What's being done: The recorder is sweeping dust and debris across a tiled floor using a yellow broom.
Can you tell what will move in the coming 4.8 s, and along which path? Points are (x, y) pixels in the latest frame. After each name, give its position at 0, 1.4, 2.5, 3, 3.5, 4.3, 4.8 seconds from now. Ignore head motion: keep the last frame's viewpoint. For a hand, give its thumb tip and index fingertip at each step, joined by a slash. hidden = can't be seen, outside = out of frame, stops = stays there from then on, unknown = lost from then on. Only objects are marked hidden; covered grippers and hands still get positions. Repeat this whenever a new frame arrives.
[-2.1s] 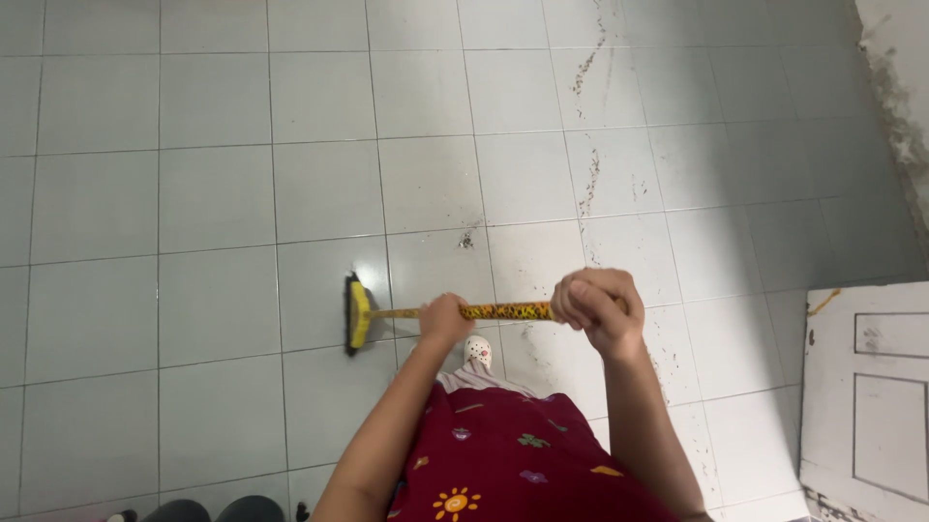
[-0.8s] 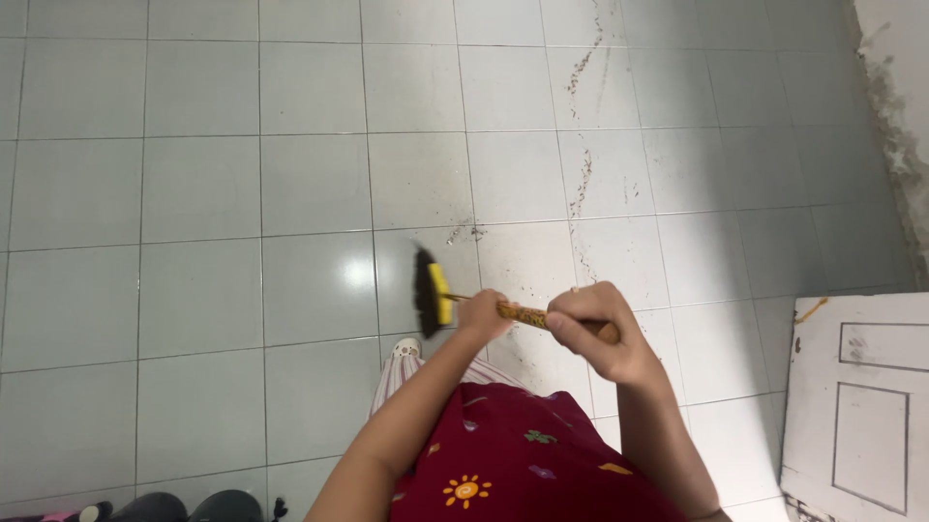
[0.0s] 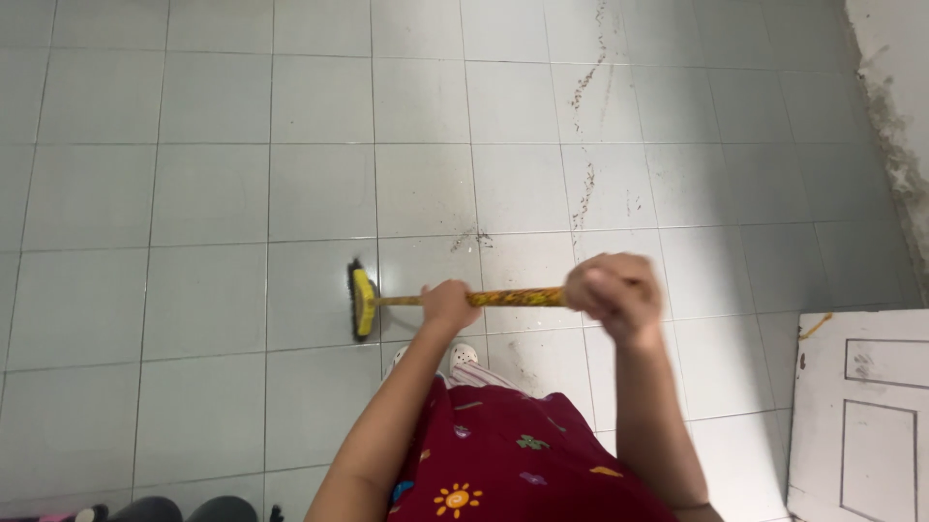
yellow broom with patterned handle: (483, 299) (522, 310) (444, 203) (497, 168) (441, 151) (515, 117) (483, 156)
left hand: (477, 308)/(472, 306) (517, 315)/(513, 316) (442, 229)/(438, 226) (525, 195)/(510, 211) (443, 185)/(438, 184) (519, 154)/(510, 172) (483, 199)/(480, 200)
right hand: (597, 283)/(607, 311) (579, 293)/(600, 329) (513, 137)/(532, 172) (486, 121)/(519, 144) (532, 82)/(547, 109) (634, 12)/(645, 51) (526, 88)/(550, 108)

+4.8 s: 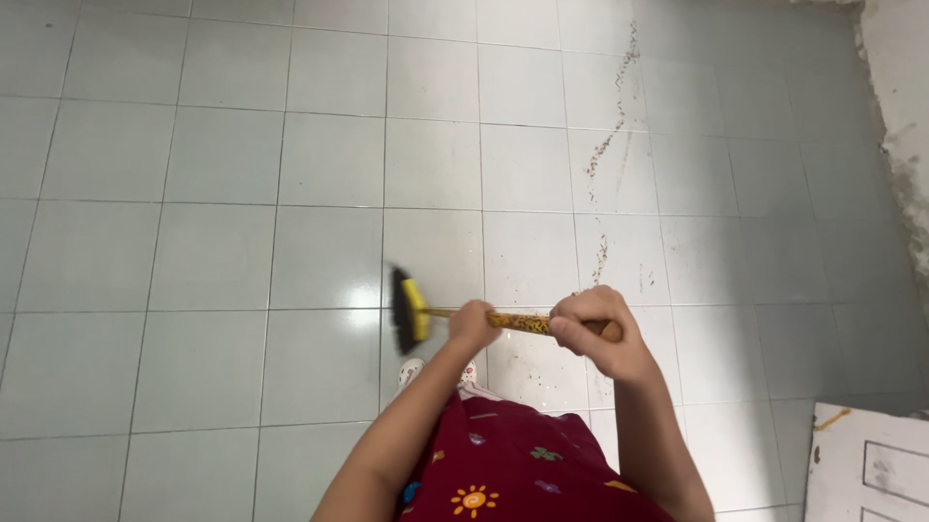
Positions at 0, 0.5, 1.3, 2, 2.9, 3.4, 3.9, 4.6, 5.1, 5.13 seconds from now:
yellow broom with patterned handle: (499, 319) (555, 315) (522, 332) (487, 309) (507, 242) (482, 241) (494, 186) (491, 205) (499, 167) (492, 170)
left hand: (495, 328)/(492, 328) (557, 311)/(550, 320) (529, 337)/(523, 334) (474, 310)/(480, 305) (498, 254)/(503, 243) (492, 259)/(498, 263) (498, 214)/(510, 209) (507, 231)/(506, 231) (495, 201)/(501, 197) (487, 204)/(492, 201)
right hand: (555, 324)/(581, 349) (667, 358)/(689, 376) (537, 351)/(569, 369) (586, 288)/(600, 320) (655, 194)/(663, 237) (500, 218)/(519, 243) (591, 122)/(611, 166) (496, 162)/(524, 188) (605, 85)/(609, 120) (599, 91)/(605, 126)

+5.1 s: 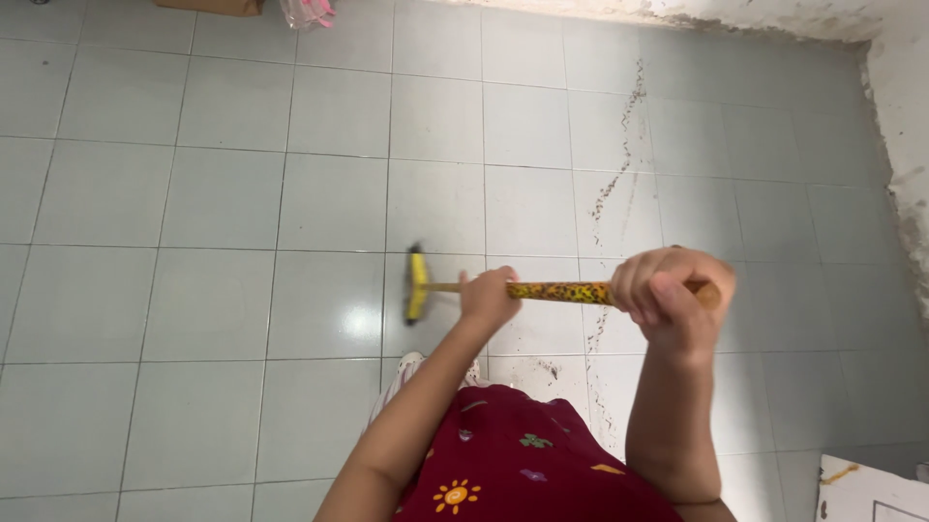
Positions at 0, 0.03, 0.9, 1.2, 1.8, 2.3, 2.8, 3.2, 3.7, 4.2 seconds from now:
yellow broom with patterned handle: (521, 290) (513, 290) (550, 306) (502, 296) (530, 310) (496, 280) (500, 289) (536, 230) (472, 188) (556, 153)
left hand: (512, 295)/(517, 289) (502, 297)/(508, 292) (546, 311)/(554, 308) (478, 300)/(485, 301) (540, 325)/(536, 314) (482, 288)/(494, 285) (509, 301)/(517, 303) (540, 250)/(548, 238) (464, 215)/(471, 206) (553, 179)/(559, 183)
right hand: (653, 280)/(656, 311) (645, 277)/(649, 309) (586, 324)/(624, 343) (616, 293)/(634, 309) (533, 335)/(578, 349) (631, 266)/(629, 298) (493, 304)/(528, 321) (586, 219)/(615, 242) (554, 134)/(570, 160) (581, 102)/(604, 127)

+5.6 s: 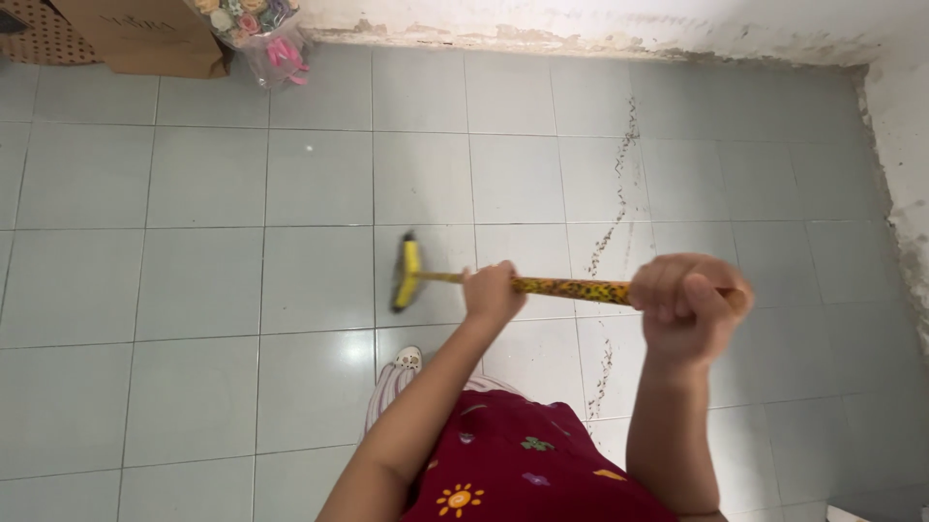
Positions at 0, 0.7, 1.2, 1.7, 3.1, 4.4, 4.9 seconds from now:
yellow broom with patterned handle: (525, 284) (532, 331) (507, 309) (506, 321) (553, 251) (488, 155) (424, 144)
left hand: (517, 287)/(516, 283) (536, 334)/(544, 326) (490, 311)/(494, 310) (508, 321)/(512, 323) (550, 256)/(557, 255) (499, 192)/(505, 196) (423, 176)/(430, 169)
right hand: (689, 280)/(692, 315) (546, 340)/(580, 376) (644, 306)/(653, 345) (520, 328)/(555, 355) (579, 230)/(587, 260) (480, 106)/(494, 130) (495, 81)/(508, 107)

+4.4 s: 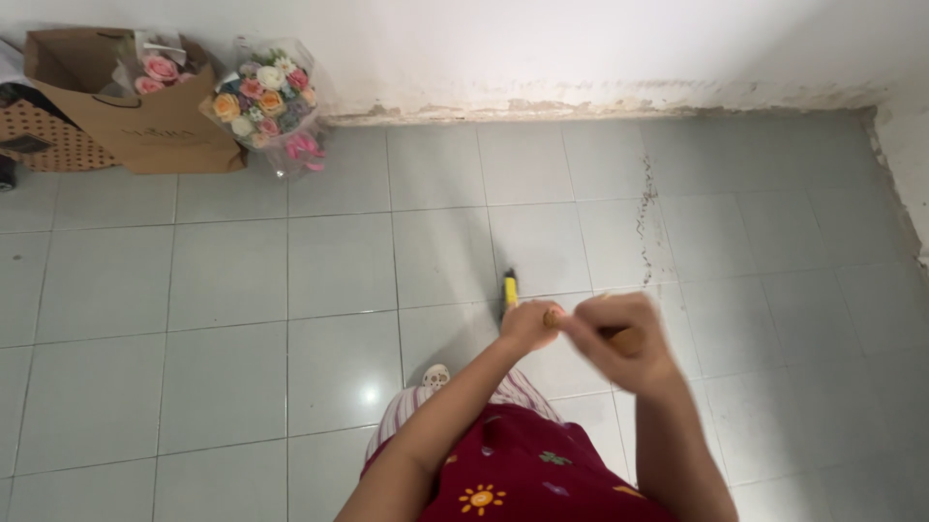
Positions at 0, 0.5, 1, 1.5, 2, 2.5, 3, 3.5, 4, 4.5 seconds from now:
yellow broom with patterned handle: (552, 318) (479, 302) (556, 304) (523, 283) (539, 302) (563, 283) (519, 314) (566, 291) (526, 274) (581, 265)
left hand: (551, 326)/(557, 327) (468, 309)/(474, 300) (562, 312)/(563, 306) (507, 296)/(506, 276) (539, 309)/(543, 305) (549, 288)/(550, 279) (504, 319)/(510, 324) (565, 299)/(567, 285) (509, 282)/(515, 272) (583, 277)/(582, 269)
right hand: (568, 325)/(587, 353) (571, 276)/(588, 304) (564, 313)/(603, 329) (650, 232)/(668, 267) (561, 302)/(602, 324) (675, 256)/(679, 284) (583, 287)/(614, 311) (606, 292)/(632, 311) (618, 243)/(628, 263) (605, 260)/(633, 271)

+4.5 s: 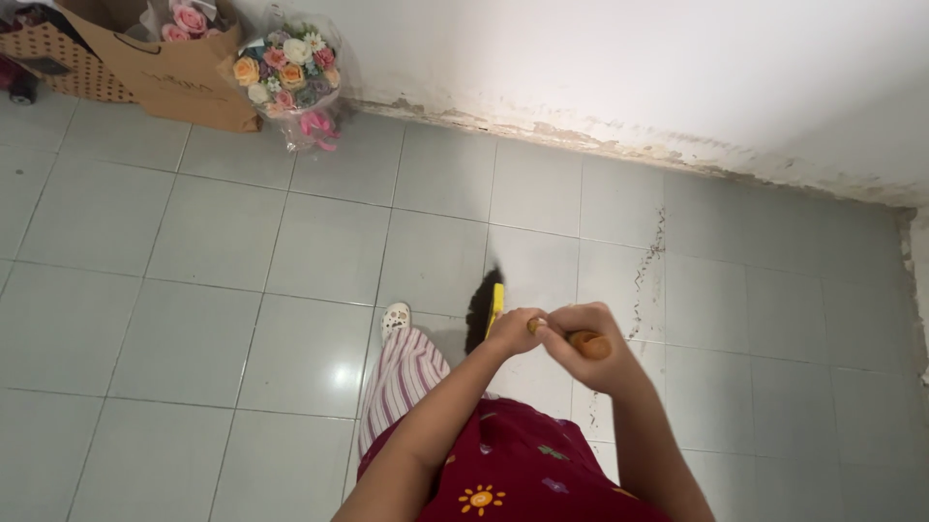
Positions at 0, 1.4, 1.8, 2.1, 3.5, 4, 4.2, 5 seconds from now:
yellow broom with patterned handle: (536, 325) (464, 190) (479, 221) (512, 223) (518, 178) (507, 209) (528, 213) (508, 203)
left hand: (545, 332)/(548, 323) (465, 225)/(469, 221) (481, 254)/(491, 252) (528, 257)/(531, 257) (515, 216)/(522, 211) (500, 239)/(513, 239) (530, 243)/(539, 243) (500, 233)/(510, 227)
right hand: (544, 336)/(569, 355) (594, 140)/(591, 179) (513, 170)/(532, 201) (511, 185)/(527, 207) (620, 94)/(624, 131) (562, 160)/(578, 188) (542, 175)/(564, 197) (586, 151)/(605, 178)

